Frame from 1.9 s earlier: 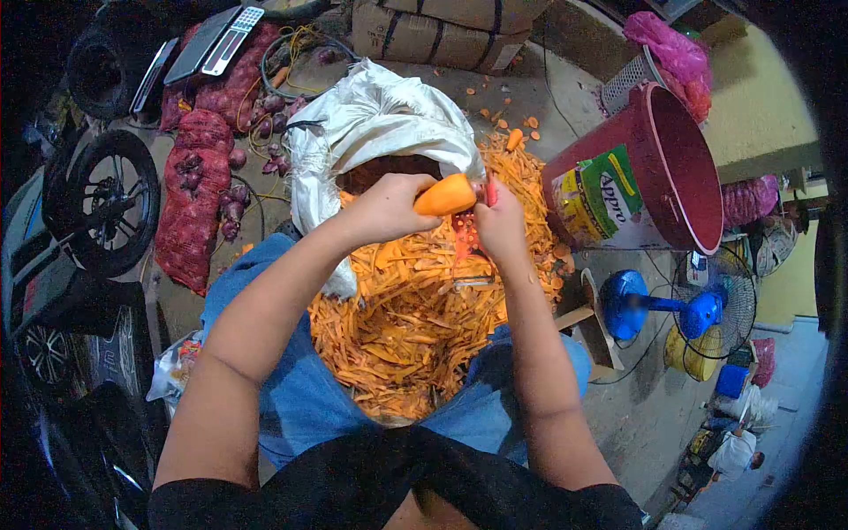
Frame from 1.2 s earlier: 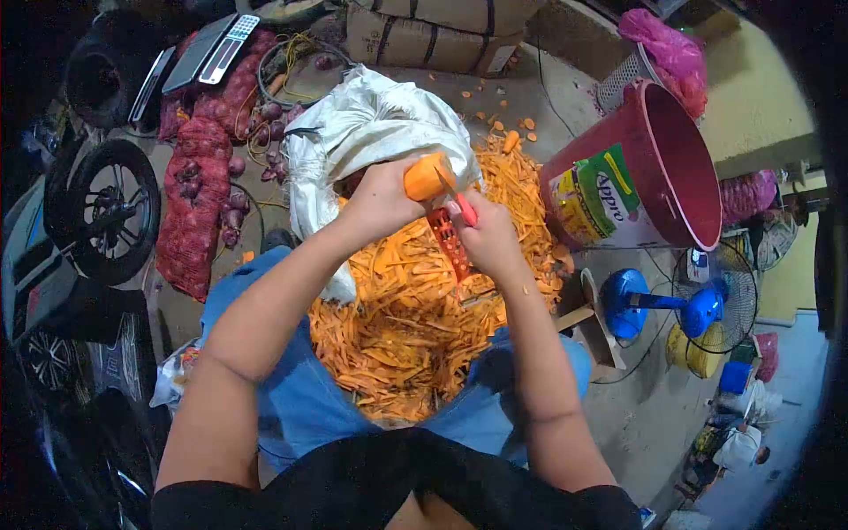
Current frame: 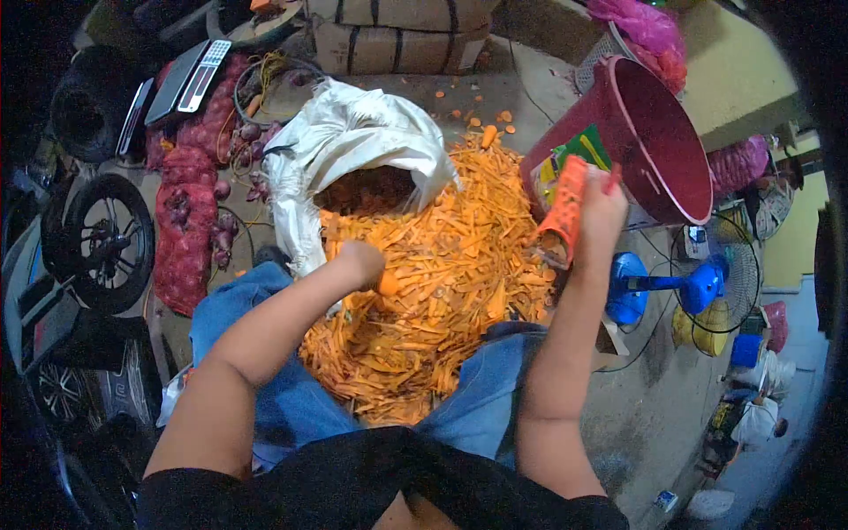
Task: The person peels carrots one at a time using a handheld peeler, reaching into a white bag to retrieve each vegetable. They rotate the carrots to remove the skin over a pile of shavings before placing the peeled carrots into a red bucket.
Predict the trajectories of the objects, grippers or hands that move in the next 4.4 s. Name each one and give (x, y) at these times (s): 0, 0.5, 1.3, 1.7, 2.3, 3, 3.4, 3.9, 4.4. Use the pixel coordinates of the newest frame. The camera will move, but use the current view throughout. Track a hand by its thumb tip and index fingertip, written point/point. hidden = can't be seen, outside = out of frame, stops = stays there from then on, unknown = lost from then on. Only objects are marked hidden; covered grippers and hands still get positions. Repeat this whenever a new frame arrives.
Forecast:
thick peeled carrot: (376, 276) (675, 110) hidden hidden hidden hidden hidden hidden hidden
red-handled knife: (613, 178) (676, 208) (520, 156) (512, 155) (515, 161) (516, 160) (537, 186) (474, 184) (478, 166)
orange plastic peeler: (562, 212) (621, 217) (492, 197) (485, 190) (490, 191) (488, 196) (496, 217) (445, 235) (444, 209)
blemished carrot with a dark hole: hidden hidden hidden hidden hidden (383, 192) (398, 202) (379, 230) (383, 215)
left hand: (367, 276)/(367, 267) (670, 90)/(692, 70) (403, 186)/(399, 182) (408, 177)/(403, 177) (403, 179)/(399, 183) (392, 180)/(394, 193) (393, 189)/(410, 204) (365, 206)/(395, 230) (377, 196)/(394, 220)
right hand: (591, 167)/(582, 178) (652, 191)/(639, 189) (497, 159)/(492, 162) (493, 157)/(490, 161) (495, 164)/(496, 169) (493, 164)/(494, 172) (511, 177)/(508, 179) (448, 192)/(441, 194) (450, 167)/(445, 168)

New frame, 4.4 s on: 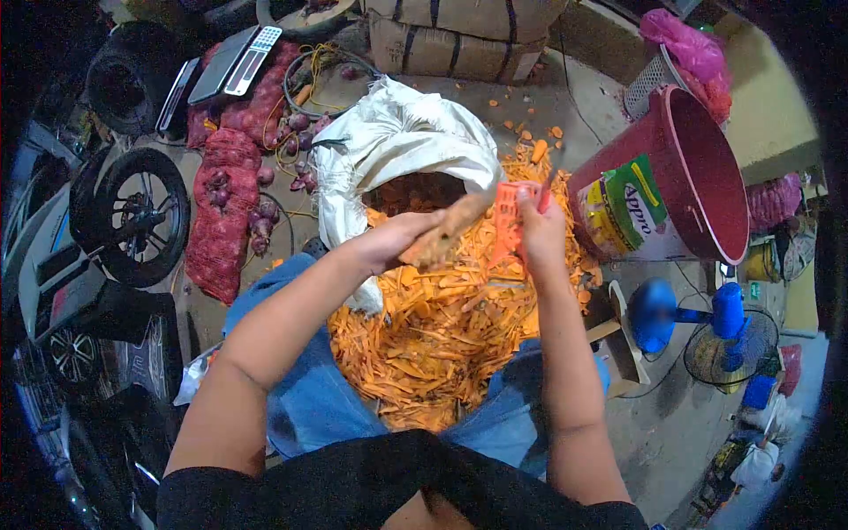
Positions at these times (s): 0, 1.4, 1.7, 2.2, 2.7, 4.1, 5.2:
red-handled knife: (546, 192) (559, 194) (534, 215) (484, 245) (476, 243) (486, 230) (503, 210)
orange plastic peeler: (509, 231) (521, 239) (517, 264) (486, 288) (484, 293) (482, 297) (490, 265)
blemished carrot with a dark hole: (448, 229) (461, 232) (452, 220) (464, 213) (465, 210) (465, 270) (462, 247)
left hand: (445, 210)/(457, 235) (451, 213)/(473, 241) (443, 201)/(465, 234) (463, 223)/(477, 195) (470, 255)/(469, 192) (462, 309)/(488, 263) (462, 272)/(478, 247)
right hand: (519, 189)/(513, 189) (536, 195)/(525, 204) (517, 229)/(510, 225) (474, 262)/(479, 260) (466, 259)/(477, 263) (473, 245)/(477, 246) (496, 226)/(498, 227)

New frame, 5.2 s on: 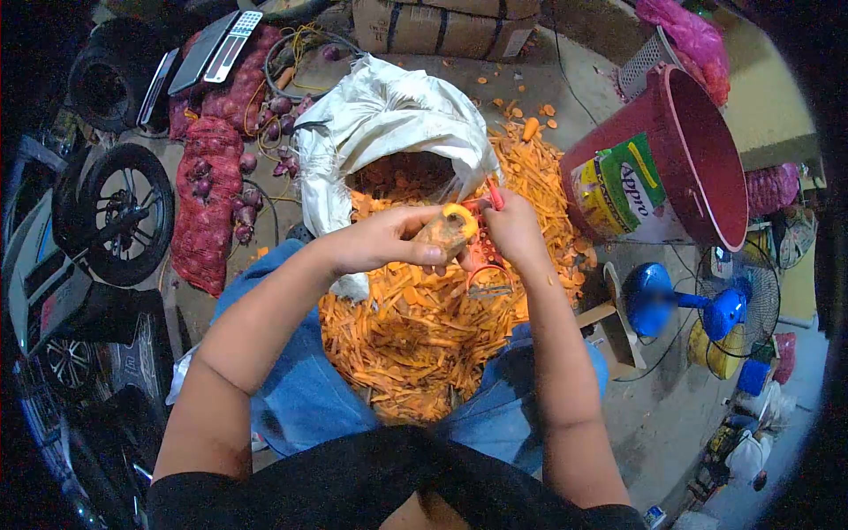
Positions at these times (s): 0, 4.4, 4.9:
red-handled knife: (493, 191) (636, 242) (627, 234)
orange plastic peeler: (480, 249) (600, 276) (596, 272)
right hand: (486, 208)/(487, 208) (627, 240)/(626, 236) (619, 232)/(620, 229)

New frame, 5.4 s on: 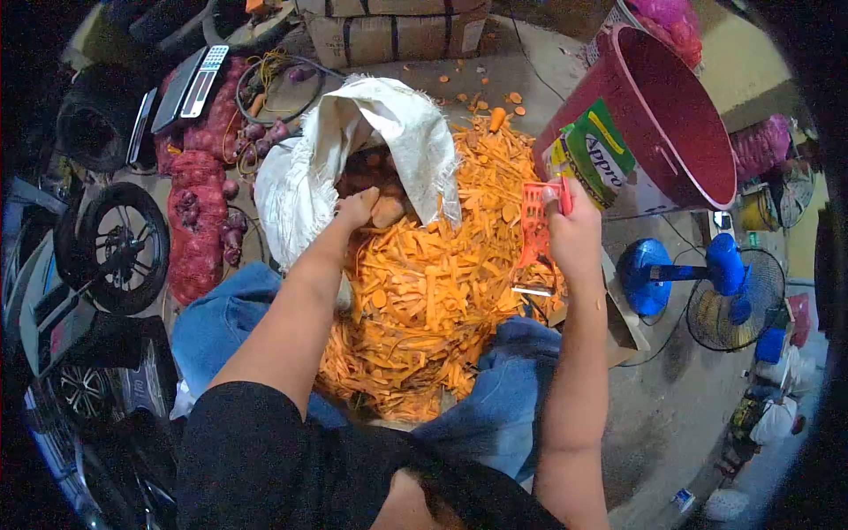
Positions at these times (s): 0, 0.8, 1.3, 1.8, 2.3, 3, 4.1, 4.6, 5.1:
red-handled knife: (564, 193) (540, 207) (487, 264) (475, 366) (472, 349) (466, 339) (425, 357) (429, 371) (420, 369)
orange plastic peeler: (534, 238) (507, 258) (446, 320) (429, 383) (428, 375) (429, 370) (386, 392) (391, 389) (382, 399)
slender carrot: (360, 205) (343, 232) (311, 344) (310, 368) (311, 395) (331, 375) (380, 390) (384, 427) (383, 412)
left hand: (383, 196)/(366, 194) (326, 211)/(335, 208) (297, 319)/(318, 323) (293, 349)/(316, 352) (298, 380)/(320, 387) (318, 360)/(337, 363) (371, 368)/(393, 376) (381, 403)/(404, 412) (370, 384)/(397, 387)
right hand: (550, 191)/(555, 187) (517, 210)/(516, 210) (448, 281)/(442, 287) (443, 355)/(428, 351) (436, 346)/(425, 343) (435, 341)/(427, 342) (397, 363)/(397, 366) (410, 368)/(412, 366) (399, 371)/(398, 367)

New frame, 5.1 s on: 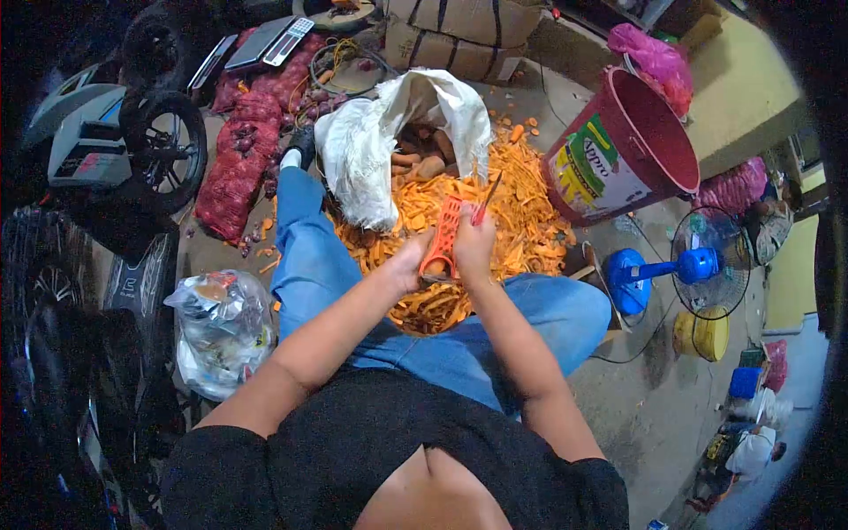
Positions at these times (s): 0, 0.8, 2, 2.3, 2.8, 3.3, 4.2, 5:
red-handled knife: (484, 205) (545, 192) (506, 192) (516, 190) (470, 204) (507, 192) (539, 187) (549, 185)
orange plastic peeler: (444, 238) (515, 201) (461, 216) (482, 202) (437, 231) (460, 217) (504, 194) (518, 189)
slender carrot: (436, 262) (453, 263) (434, 242) (441, 257) (431, 258) (436, 244) (448, 252) (441, 245)
left hand: (437, 224)/(458, 231) (451, 239)/(467, 257) (432, 220)/(454, 231) (445, 231)/(461, 247) (431, 221)/(450, 230) (438, 220)/(460, 233) (444, 225)/(462, 246) (445, 224)/(463, 238)
right hand: (470, 202)/(464, 209) (531, 178)/(523, 187) (489, 185)/(477, 189) (506, 179)/(497, 185) (465, 192)/(461, 197) (488, 185)/(479, 192) (526, 175)/(519, 183) (538, 173)/(526, 176)

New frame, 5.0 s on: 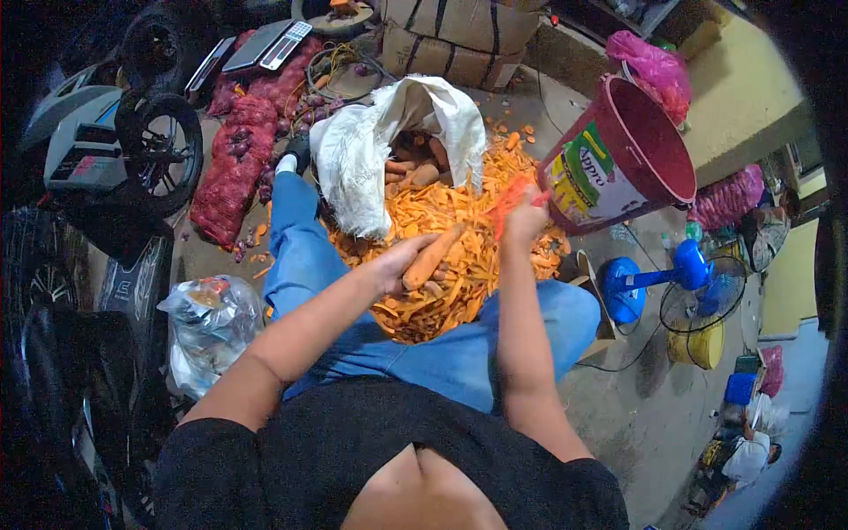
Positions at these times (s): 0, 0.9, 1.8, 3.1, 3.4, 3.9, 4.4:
red-handled knife: (542, 197) (476, 205) (545, 198) (542, 195) (481, 204) (494, 204) (539, 198)
orange plastic peeler: (510, 201) (440, 227) (515, 201) (503, 203) (442, 226) (451, 228) (505, 202)
right hand: (531, 185)/(519, 188) (472, 195)/(468, 200) (530, 186)/(521, 192) (530, 188)/(519, 193) (476, 193)/(471, 199) (484, 194)/(478, 201) (533, 186)/(523, 196)

